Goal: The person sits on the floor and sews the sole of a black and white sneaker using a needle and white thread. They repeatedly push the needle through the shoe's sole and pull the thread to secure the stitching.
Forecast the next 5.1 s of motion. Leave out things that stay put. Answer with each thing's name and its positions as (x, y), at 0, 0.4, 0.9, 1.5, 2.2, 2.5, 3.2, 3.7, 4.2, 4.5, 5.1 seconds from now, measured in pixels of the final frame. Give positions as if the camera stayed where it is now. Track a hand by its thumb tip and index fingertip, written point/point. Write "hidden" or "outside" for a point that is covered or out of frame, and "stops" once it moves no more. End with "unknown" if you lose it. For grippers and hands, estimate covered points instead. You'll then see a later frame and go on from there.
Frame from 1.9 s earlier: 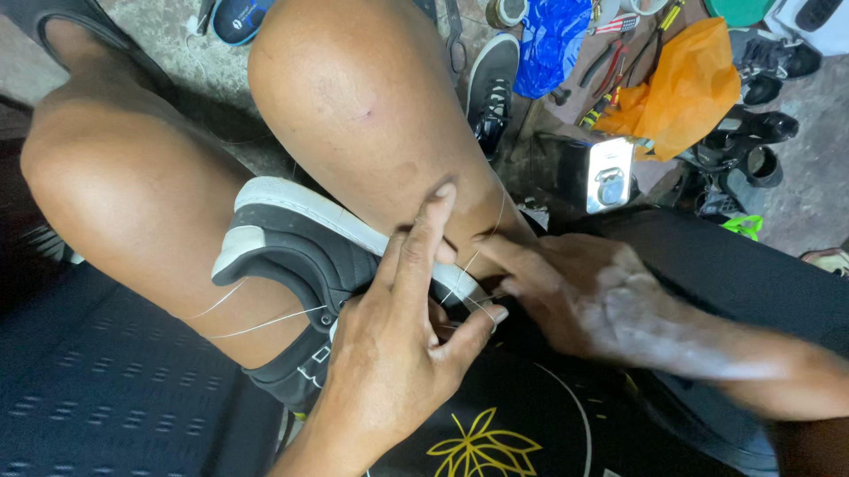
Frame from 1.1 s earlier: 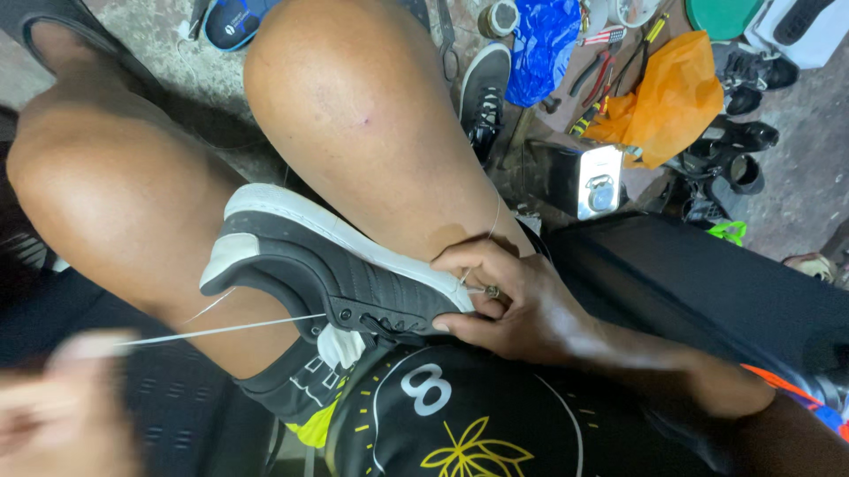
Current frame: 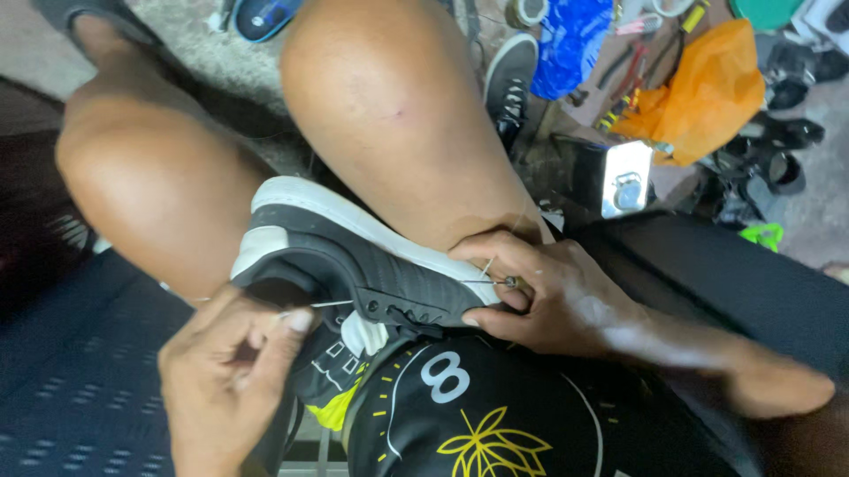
sewing awl needle: (499, 281) (503, 281) (503, 280) (503, 278) (450, 267) (437, 257) (460, 277) (474, 290) (473, 290) (477, 282) hidden
white thread: (325, 305) (309, 284) (229, 291) (241, 277) (226, 285) (217, 297) (250, 287) (264, 289) stops
left hand: (291, 302)/(271, 327) (286, 317)/(275, 298) (366, 301)/(359, 291) (343, 319)/(346, 285) (401, 302)/(382, 286) (401, 298)/(387, 284) (406, 299)/(400, 290) (389, 297)/(396, 288) (394, 298)/(406, 289) (414, 296)/(418, 289) (414, 293)/(407, 317)
right hand: (477, 315)/(457, 251) (479, 321)/(456, 253) (518, 343)/(476, 245) (505, 300)/(517, 279) (417, 280)/(450, 288) (394, 265)/(430, 274) (525, 261)/(497, 241) (522, 304)/(485, 282) (524, 312)/(482, 276) (547, 329)/(497, 277) (504, 325)/(496, 290)

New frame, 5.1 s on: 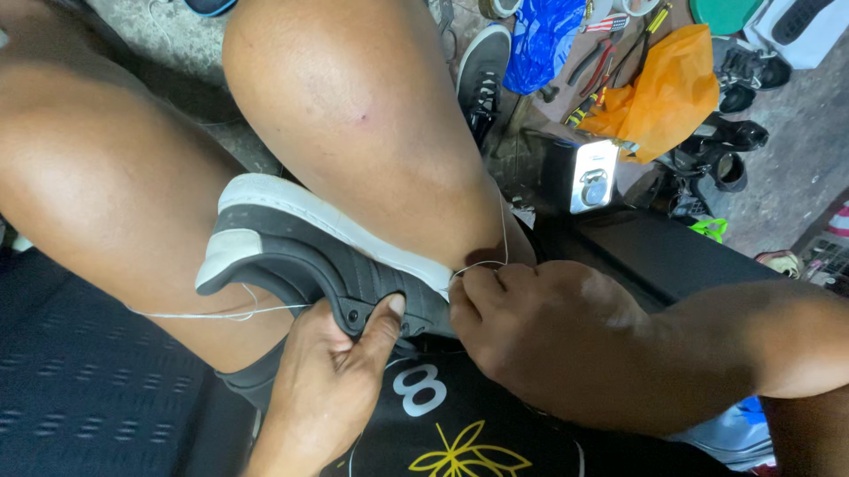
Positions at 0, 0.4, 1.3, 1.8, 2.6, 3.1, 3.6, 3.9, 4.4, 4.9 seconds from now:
black and white sneaker: (345, 265) (342, 264) (348, 271) (346, 265) (346, 264) (342, 262) (341, 266) (346, 266) (336, 257) (310, 241)
sewing awl needle: hidden hidden (462, 285) (459, 285) hidden hidden (458, 278) (484, 270) (486, 270) hidden
white thread: (232, 314) (232, 314) (266, 345) (181, 319) (213, 307) (219, 298) (220, 308) (474, 271) (480, 273) (443, 298)
left hand: (395, 304)/(387, 329) (378, 324)/(369, 326) (216, 347)/(235, 354) (320, 295)/(315, 297) (369, 302)/(367, 297) (366, 312)/(361, 293) (373, 301)/(367, 269) (345, 317)/(354, 305) (477, 294)/(461, 271) (434, 318)/(431, 248)
right hand: (491, 337)/(483, 300) (493, 320)/(467, 296) (492, 316)/(476, 292) (490, 304)/(484, 291) (498, 304)/(468, 285) (492, 302)/(470, 274) (472, 308)/(509, 275) (504, 271)/(541, 234) (505, 291)/(550, 260) (501, 318)/(507, 296)

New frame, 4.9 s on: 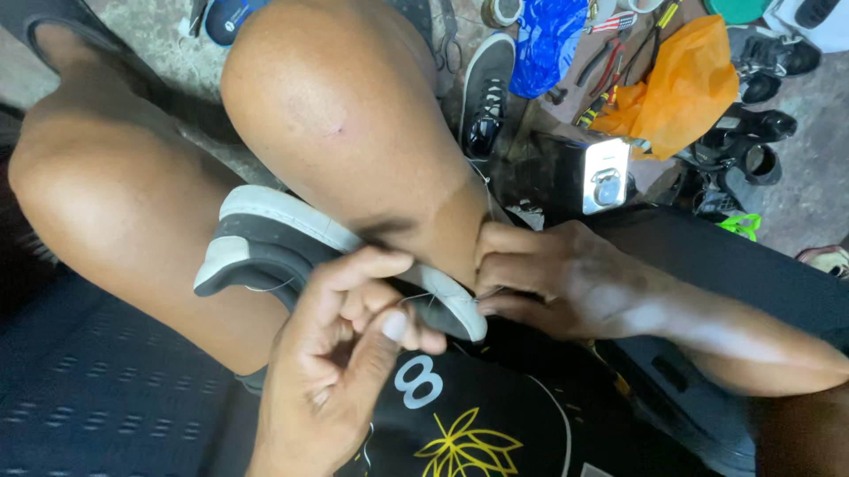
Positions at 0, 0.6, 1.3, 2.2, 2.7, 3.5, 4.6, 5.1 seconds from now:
black and white sneaker: (302, 254) (321, 275) (342, 279) (363, 280) (370, 287) (365, 287) (342, 281) (341, 280)
sewing awl needle: hidden hidden hidden (489, 286) (491, 289) (493, 288) (467, 290) (466, 296)
white thread: (422, 298) (455, 266) (474, 285) (470, 276) (303, 309) (246, 306) (210, 319) (187, 318)
left hand: (409, 316)/(402, 253) (479, 359)/(400, 220) (295, 338)/(310, 315) (316, 336)/(305, 315) (266, 342)/(245, 365) (132, 344)/(119, 359) outside/(8, 437) (323, 340)/(310, 332)
right hand: (484, 315)/(489, 294) (515, 195)/(523, 188) (522, 275)/(475, 237) (454, 329)/(442, 270) (457, 328)/(448, 267) (456, 326)/(447, 270) (442, 328)/(426, 271) (466, 349)/(424, 257)

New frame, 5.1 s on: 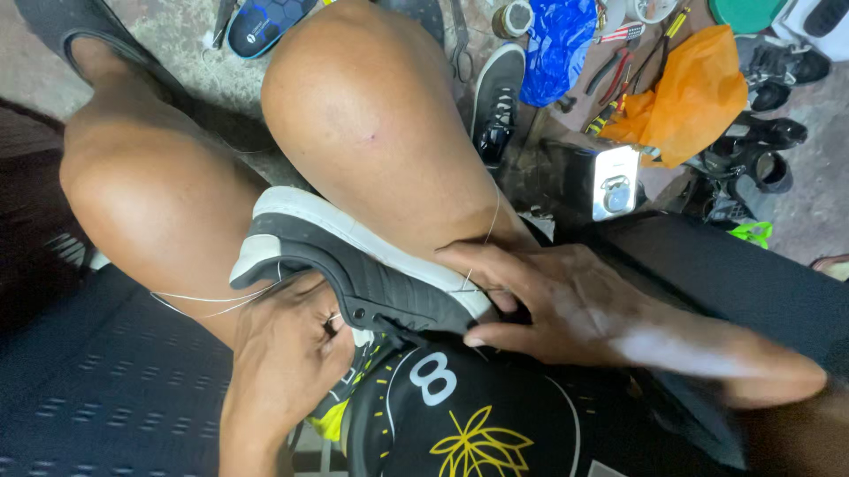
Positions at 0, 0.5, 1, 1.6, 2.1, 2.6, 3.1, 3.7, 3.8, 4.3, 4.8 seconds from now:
black and white sneaker: (365, 269) (366, 265) (358, 271) (358, 262) (352, 257) (349, 256) (364, 267) (363, 268) (361, 269) (359, 269) (352, 268)
sewing awl needle: (486, 290) (475, 293) (467, 287) (491, 267) (461, 268) (422, 255) (438, 276) (454, 296) (453, 297) (453, 290) hidden
white thread: (212, 299) (236, 305) (225, 311) (224, 302) (218, 300) (229, 310) (249, 300) stops
left hand: (345, 327)/(333, 318) (229, 322)/(225, 361) (343, 312)/(333, 297) (326, 311)/(314, 312) (357, 302)/(345, 299) (365, 311)/(367, 295) (396, 304)/(384, 309) (392, 308)/(397, 302) (393, 307)/(398, 297) (394, 308)/(397, 313) (403, 302)/(399, 324)
right hand: (484, 342)/(446, 251) (471, 338)/(456, 258) (458, 340)/(453, 264) (490, 286)/(499, 275) (432, 294)/(454, 302) (377, 266)/(407, 271) (557, 212)/(529, 198) (506, 312)/(464, 286) (504, 314)/(463, 287) (508, 318)/(465, 282) (498, 319)/(470, 285)

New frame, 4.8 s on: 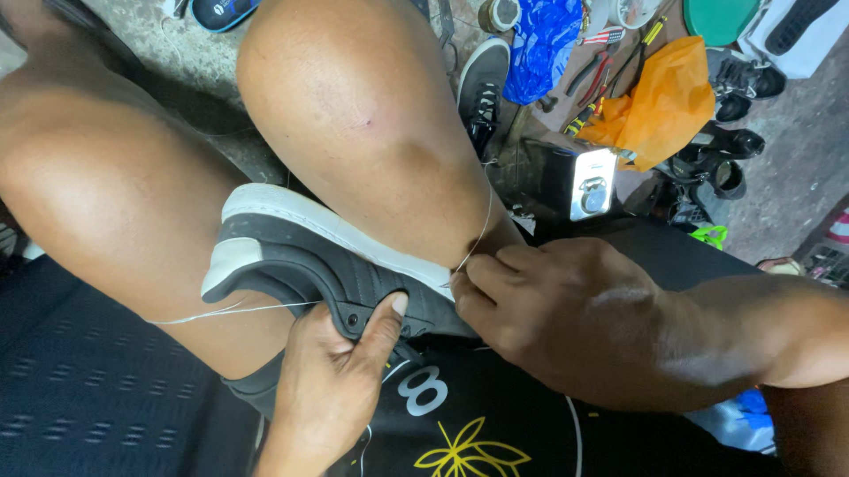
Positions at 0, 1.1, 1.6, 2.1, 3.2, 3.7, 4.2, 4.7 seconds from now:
black and white sneaker: (345, 269) (350, 271) (359, 267) (351, 270) (344, 269) (347, 265) (347, 266) (365, 261)
sewing awl needle: hidden hidden hidden (450, 286) hidden hidden (472, 263) (497, 259)
white thread: (232, 311) (272, 299) (271, 341) (192, 320) (204, 318) (211, 310) (212, 320) (476, 268)
left hand: (400, 306)/(393, 329) (272, 356)/(251, 324) (223, 358)/(212, 359) (292, 303)/(307, 304) (390, 298)/(382, 259) (384, 304)/(378, 267) (381, 304)/(369, 267) (420, 318)/(401, 304)
right hand: (503, 326)/(474, 289) (489, 299)/(466, 283) (484, 299)/(468, 277) (488, 298)/(464, 281) (478, 303)/(449, 278) (482, 299)/(463, 279) (475, 289)/(509, 241) (500, 276)/(552, 248)

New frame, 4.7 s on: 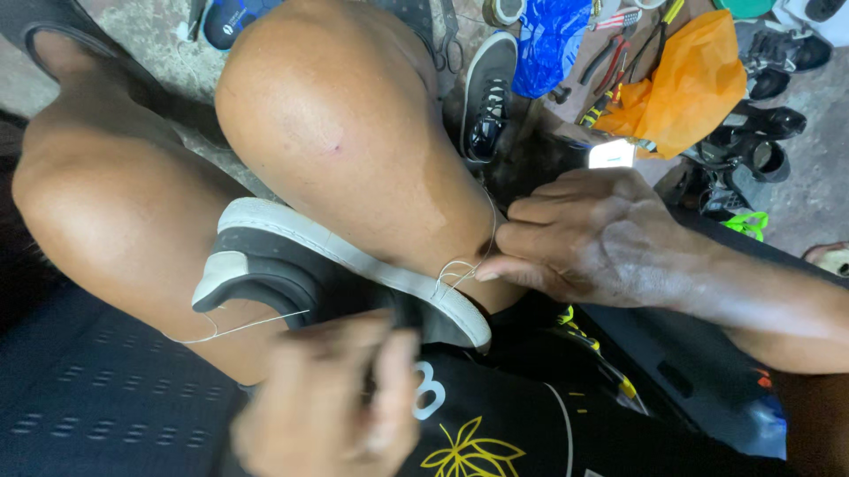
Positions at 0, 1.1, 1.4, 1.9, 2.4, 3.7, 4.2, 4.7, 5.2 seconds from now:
black and white sneaker: (338, 276) (295, 258) (300, 276) (310, 275) (299, 268) (338, 279) (338, 275) (327, 275) (292, 273)
sewing awl needle: (480, 262) (514, 283) (524, 289) hidden hidden (463, 286) (444, 300) (490, 249) (360, 284)
white thread: (454, 274) (417, 300) (464, 315) (485, 183) (226, 338) (177, 340) (176, 325) (159, 326) (135, 344)
left hand: (398, 327)/(375, 315) (391, 299)/(386, 274) (430, 340)/(426, 248) (479, 348)/(405, 215) (437, 333)/(412, 262) (341, 322)/(330, 306) (327, 318)/(302, 336) (334, 326)/(328, 309) (342, 330)/(316, 334)
right hand: (484, 280)/(534, 248) (462, 309)/(452, 274) (496, 324)/(503, 311) (629, 64)/(648, 32) (485, 297)/(447, 258) (452, 339)/(432, 262) (457, 342)/(431, 267) (460, 288)/(480, 293) (330, 305)/(369, 309)

